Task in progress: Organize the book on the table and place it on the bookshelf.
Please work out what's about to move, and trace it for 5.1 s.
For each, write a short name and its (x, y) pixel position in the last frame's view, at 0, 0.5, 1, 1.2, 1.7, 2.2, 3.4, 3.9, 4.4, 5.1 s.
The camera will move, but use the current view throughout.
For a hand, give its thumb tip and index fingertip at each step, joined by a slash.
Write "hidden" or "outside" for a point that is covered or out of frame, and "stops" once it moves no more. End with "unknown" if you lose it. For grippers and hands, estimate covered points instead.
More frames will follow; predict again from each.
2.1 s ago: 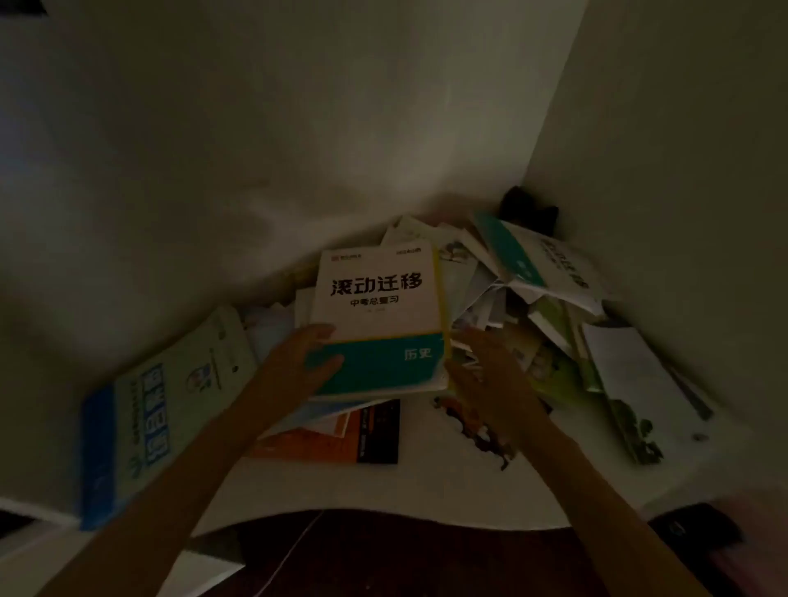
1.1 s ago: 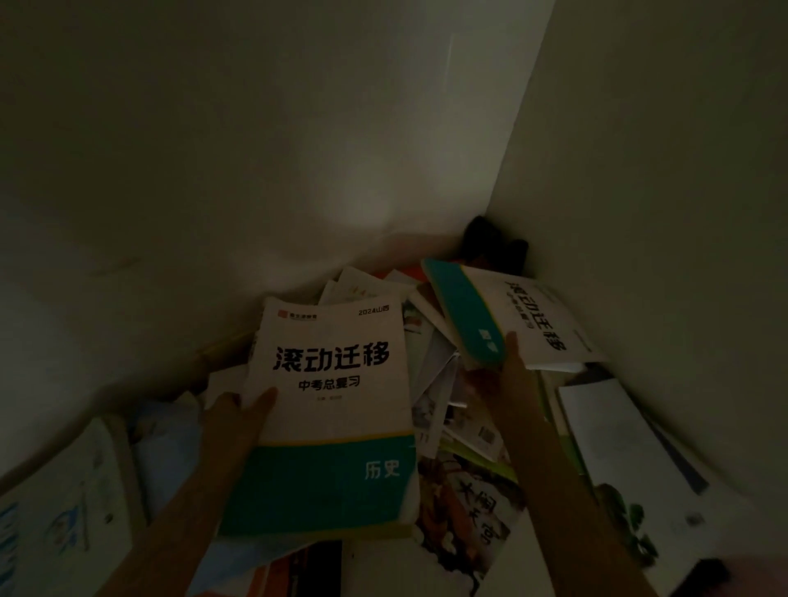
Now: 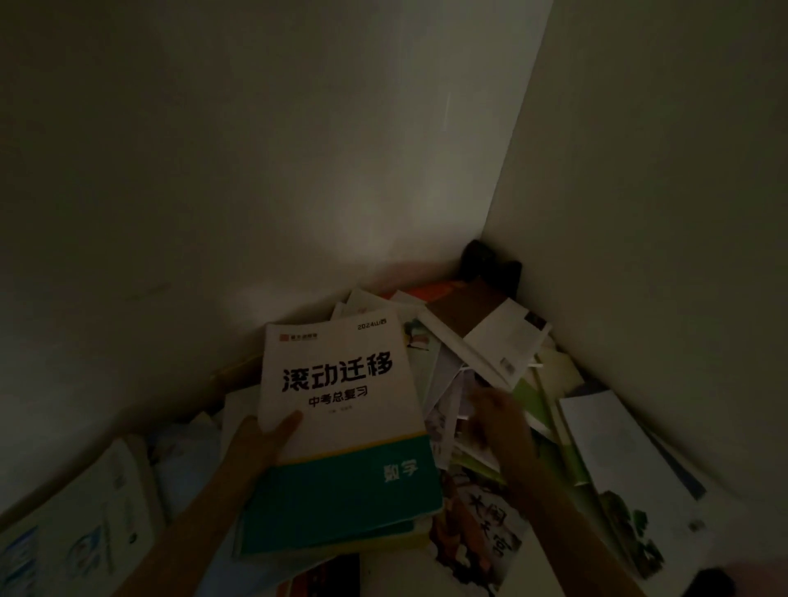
white and teal math workbook: (341, 425) (340, 424) (286, 436) (301, 546) (317, 572) outside hidden hidden hidden hidden
dark brown Chinese textbook: (483, 327) (501, 321) (379, 393) (326, 424) (328, 448) (304, 495) hidden hidden hidden hidden
left hand: (300, 413)/(270, 421) (287, 405)/(285, 419) (260, 380)/(276, 400) (283, 382)/(282, 403) (284, 453)/(263, 418) (246, 493)/(222, 443) unknown
right hand: (473, 382)/(465, 403) (523, 330)/(524, 333) (309, 413)/(320, 400) (299, 429)/(298, 459) (382, 425)/(406, 437) (358, 475)/(387, 462) unknown

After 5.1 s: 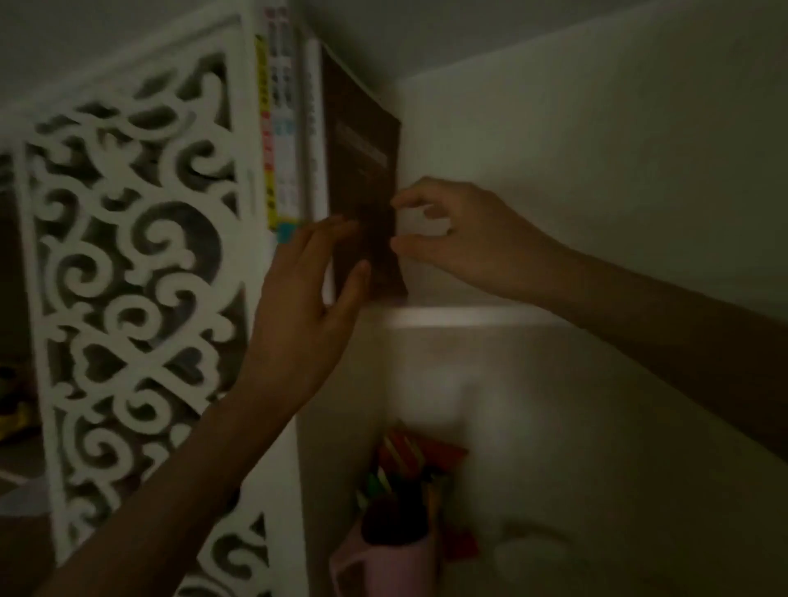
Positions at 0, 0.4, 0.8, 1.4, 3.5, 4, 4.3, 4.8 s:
left hand: (369, 258)/(364, 220) outside outside outside outside outside unknown
right hand: (385, 237)/(384, 197) outside outside outside unknown

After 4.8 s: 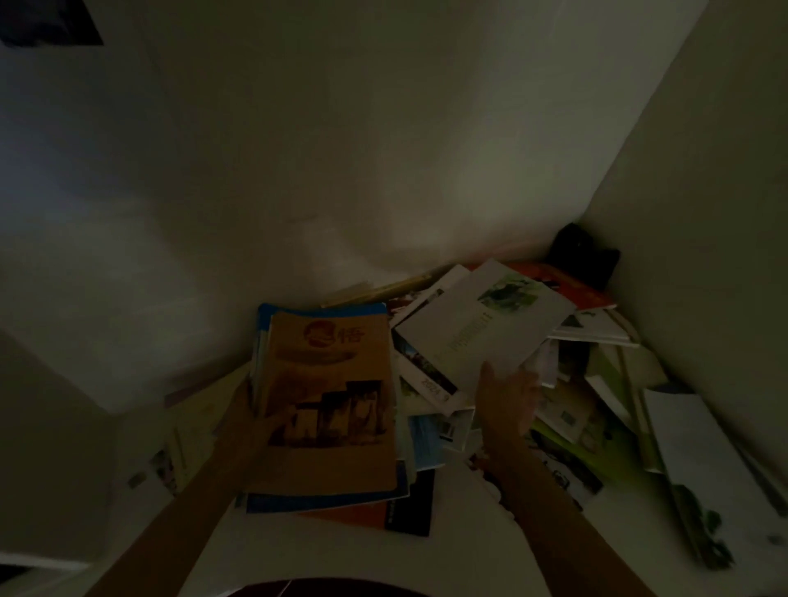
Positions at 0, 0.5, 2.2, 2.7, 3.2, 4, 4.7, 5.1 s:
thick pale green and blue book: (314, 310) (293, 314) (280, 317) (284, 318) (258, 324) (195, 287) hidden hidden
magazine with pale green tree cover and blue advert back: (326, 501) (305, 512) hidden hidden hidden hidden hidden hidden
tan magazine: (326, 404) (301, 411) (247, 354) (246, 357) (244, 359) hidden hidden hidden
white magazine with black bird cover: (483, 326) (461, 336) (303, 418) (302, 419) (269, 420) hidden hidden hidden
white magazine with crane on blue sky cover: hidden hidden (442, 322) (472, 327) (367, 388) (277, 427) hidden hidden
left hand: (316, 400)/(268, 368) (268, 411)/(236, 382) (260, 405)/(248, 384) (261, 408)/(250, 388) (252, 386)/(266, 389) (251, 401)/(250, 387) unknown
right hand: (491, 362)/(520, 371) (460, 374)/(493, 365) (439, 357)/(446, 363) (525, 355)/(529, 344) (434, 394)/(440, 388) (326, 389)/(341, 426) outside unknown

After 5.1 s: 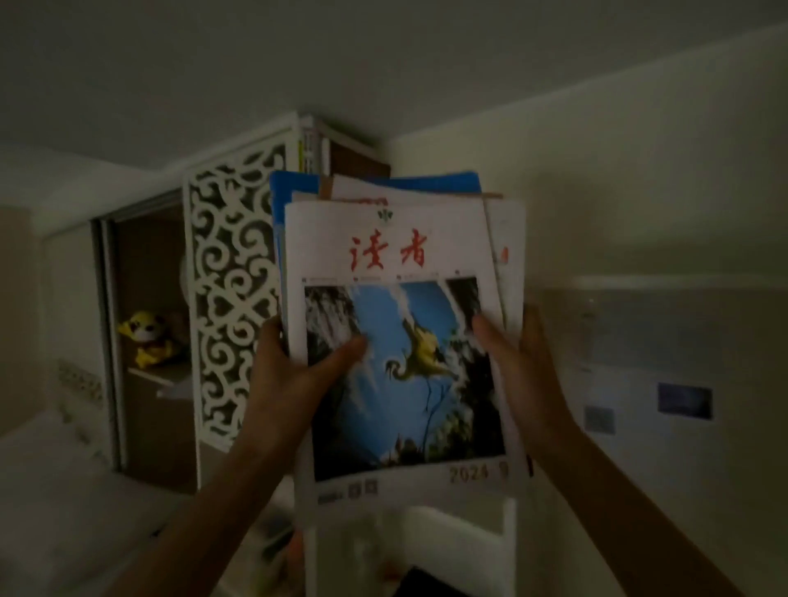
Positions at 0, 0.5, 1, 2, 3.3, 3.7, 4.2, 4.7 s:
thick pale green and blue book: (369, 185) (292, 122) (330, 205) (317, 214) hidden hidden hidden hidden
white magazine with crane on blue sky cover: (398, 363) (357, 200) (364, 215) (350, 222) hidden hidden hidden hidden
left hand: (361, 338)/(316, 308) (342, 187)/(308, 187) (355, 190)/(323, 177) (372, 276)/(377, 271) outside outside outside outside
right hand: (478, 316)/(486, 295) (396, 170)/(403, 153) (369, 223)/(382, 205) (384, 253)/(380, 246) outside outside outside outside

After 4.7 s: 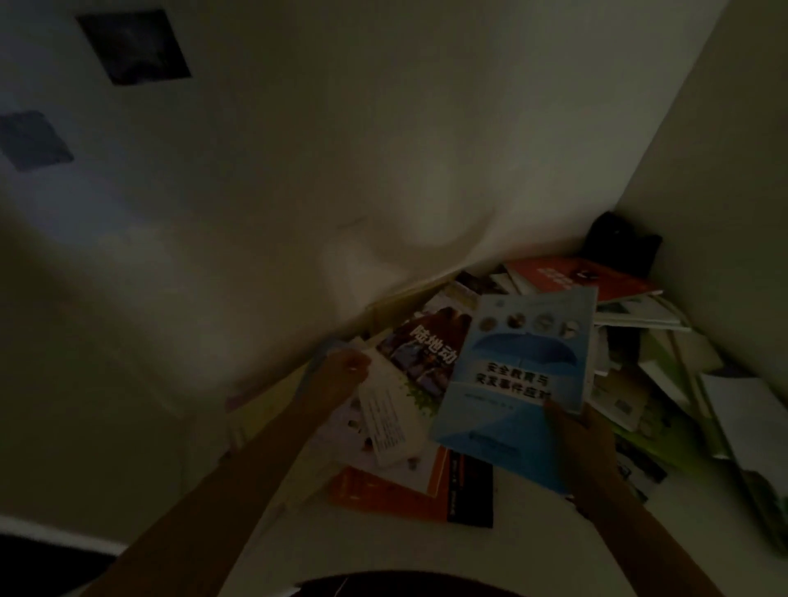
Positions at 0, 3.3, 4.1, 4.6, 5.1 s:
white magazine with yellow back cover: (400, 406) (451, 339) (451, 339) hidden hidden
bunch of magazines with red microphone cover: (579, 278) (584, 276) (574, 297) (500, 336) (423, 376)
left hand: (363, 371)/(368, 362) (588, 320)/(566, 283) (641, 358)/(616, 355) unknown
right hand: (545, 398)/(544, 392) (626, 310)/(621, 309) (600, 320)/(597, 310) unknown

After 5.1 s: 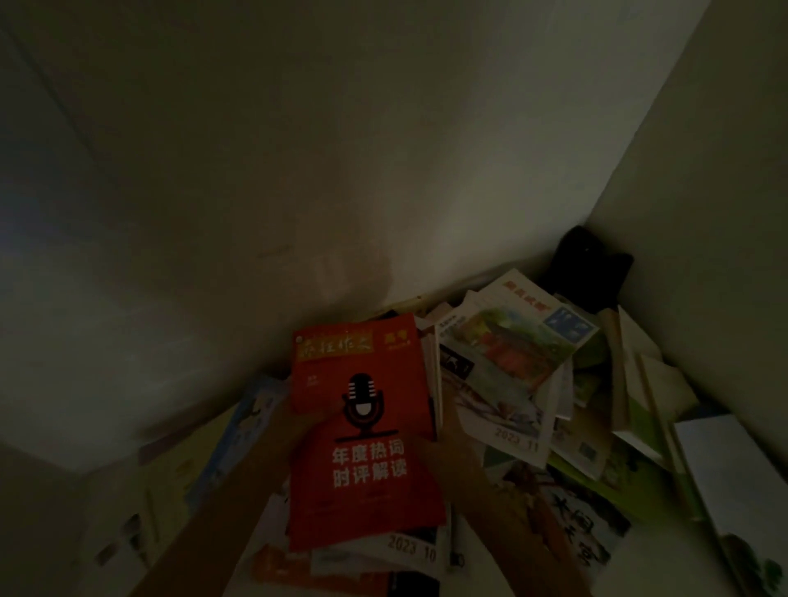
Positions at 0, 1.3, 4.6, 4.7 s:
bunch of magazines with red microphone cover: (364, 428) (389, 348) hidden hidden
left hand: (345, 402)/(332, 382) (352, 344)/(339, 323) outside outside/(69, 580)
right hand: (393, 424)/(420, 378) (419, 345)/(427, 327) unknown

